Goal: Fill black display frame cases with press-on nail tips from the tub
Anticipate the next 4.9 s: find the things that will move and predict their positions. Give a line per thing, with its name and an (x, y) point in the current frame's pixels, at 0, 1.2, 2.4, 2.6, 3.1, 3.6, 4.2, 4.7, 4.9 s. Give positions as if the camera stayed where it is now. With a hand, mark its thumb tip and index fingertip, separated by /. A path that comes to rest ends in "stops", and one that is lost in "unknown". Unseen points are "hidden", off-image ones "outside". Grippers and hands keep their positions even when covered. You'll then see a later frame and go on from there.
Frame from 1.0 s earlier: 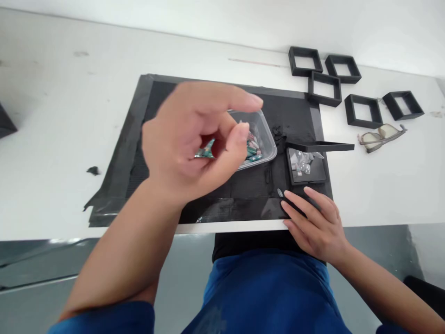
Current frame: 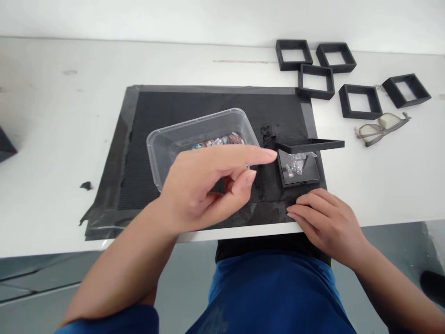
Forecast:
silver jeweled nail tip: hidden (269, 186) hidden hidden (269, 184) (277, 188) (284, 183) (290, 176) (323, 158)
left hand: (251, 172)/(286, 168) (263, 192)/(328, 172) (272, 198)/(295, 202) (271, 199)/(292, 203) (265, 183)/(284, 184) (277, 188)/(265, 189) (281, 191)/(288, 179) (278, 189)/(296, 165) (275, 189)/(304, 163)
right hand: (295, 211)/(288, 213) (308, 162)/(314, 161) (313, 157)/(307, 152) (310, 156)/(306, 153) (310, 155)/(311, 165) (274, 203)/(272, 184) (278, 196)/(270, 181) (290, 187)/(284, 161) (320, 169)/(315, 149)

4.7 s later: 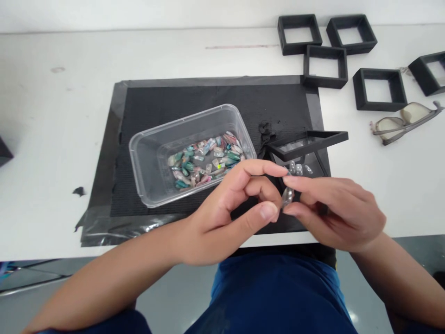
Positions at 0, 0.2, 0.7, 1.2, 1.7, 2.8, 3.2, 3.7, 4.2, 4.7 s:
silver jeweled nail tip: (288, 195) (331, 164) (312, 167) stops
left hand: (273, 211)/(296, 182) (267, 214)/(306, 183) (272, 227)/(328, 189) (276, 218)/(285, 219) (246, 192)/(254, 198) (205, 161)/(214, 164) (203, 155)/(210, 155) (191, 141)/(185, 136) (197, 145)/(191, 140) (201, 157)/(207, 150)
right hand: (289, 201)/(279, 178) (328, 175)/(321, 152) (320, 177)/(306, 158) (337, 161)/(335, 149) (326, 154)/(317, 148) (334, 157)/(320, 157) (323, 165)/(317, 158) (327, 167)/(321, 162) stops

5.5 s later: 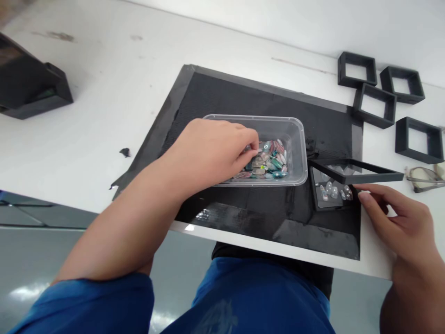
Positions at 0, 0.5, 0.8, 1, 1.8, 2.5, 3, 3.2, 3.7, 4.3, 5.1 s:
black hinged display frame case: (335, 185) (335, 185) (335, 185) (335, 185) (335, 185) (335, 185) (335, 185) (341, 181) (335, 178) (344, 178) (331, 177)
pale blue glitter nail tip: hidden (289, 187) (390, 327) (420, 303) (424, 233) (342, 176) hidden hidden hidden hidden hidden
left hand: (249, 149)/(246, 152) (294, 189)/(268, 197) unknown
right hand: (360, 197)/(355, 191) (366, 198)/(359, 192) (378, 210)/(384, 194) (397, 265)/(416, 246) (396, 230)/(425, 218) (345, 178)/(354, 184) (384, 173)/(388, 152) (382, 181)/(389, 176) (345, 188)/(364, 193) (400, 173)/(399, 176) (352, 208)/(350, 204)

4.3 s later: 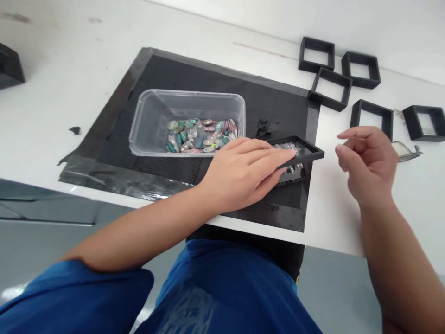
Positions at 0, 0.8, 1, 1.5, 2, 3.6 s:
black hinged display frame case: (292, 158) (291, 161) (291, 163) (291, 170) (287, 164) hidden
left hand: (282, 166)/(291, 155) (294, 212)/(298, 170) (293, 210)/(299, 170) (286, 202)/(301, 181) (273, 189)/(303, 186) unknown
right hand: (334, 148)/(334, 151) (300, 186)/(301, 184) (300, 187)/(302, 184) (296, 194)/(316, 198) (303, 194)/(301, 181) (352, 151)/(342, 160)

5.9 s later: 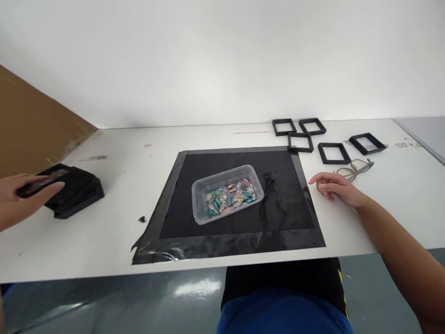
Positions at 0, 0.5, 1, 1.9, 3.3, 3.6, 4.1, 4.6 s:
right hand: (319, 183)/(310, 185) (324, 165)/(329, 158) (325, 180)/(323, 179) unknown

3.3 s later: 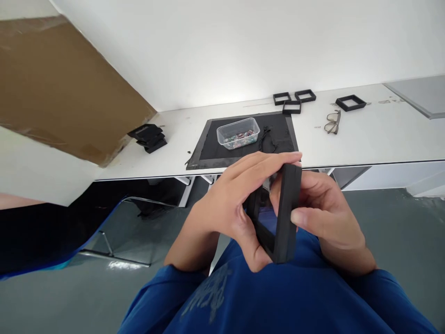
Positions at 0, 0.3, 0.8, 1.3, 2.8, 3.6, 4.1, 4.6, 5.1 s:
black hinged display frame case: (274, 212) (275, 210) (282, 206) (277, 191) (260, 183) (296, 186) (302, 184) (281, 199) (285, 201)
left hand: (301, 255)/(309, 163) (302, 254)/(314, 170) (300, 236)/(319, 165) (267, 244)/(248, 136) (248, 179)/(247, 173) (280, 275)/(299, 170) (283, 246)/(302, 183) (277, 256)/(299, 189) (286, 256)/(293, 209)
right hand: (281, 215)/(285, 215) (280, 214)/(297, 217) (288, 207)/(290, 223) (362, 195)/(348, 204) (282, 256)/(287, 230) (324, 260)/(305, 226) (299, 226)/(279, 225) (275, 219)/(278, 220) (294, 227)/(291, 216)

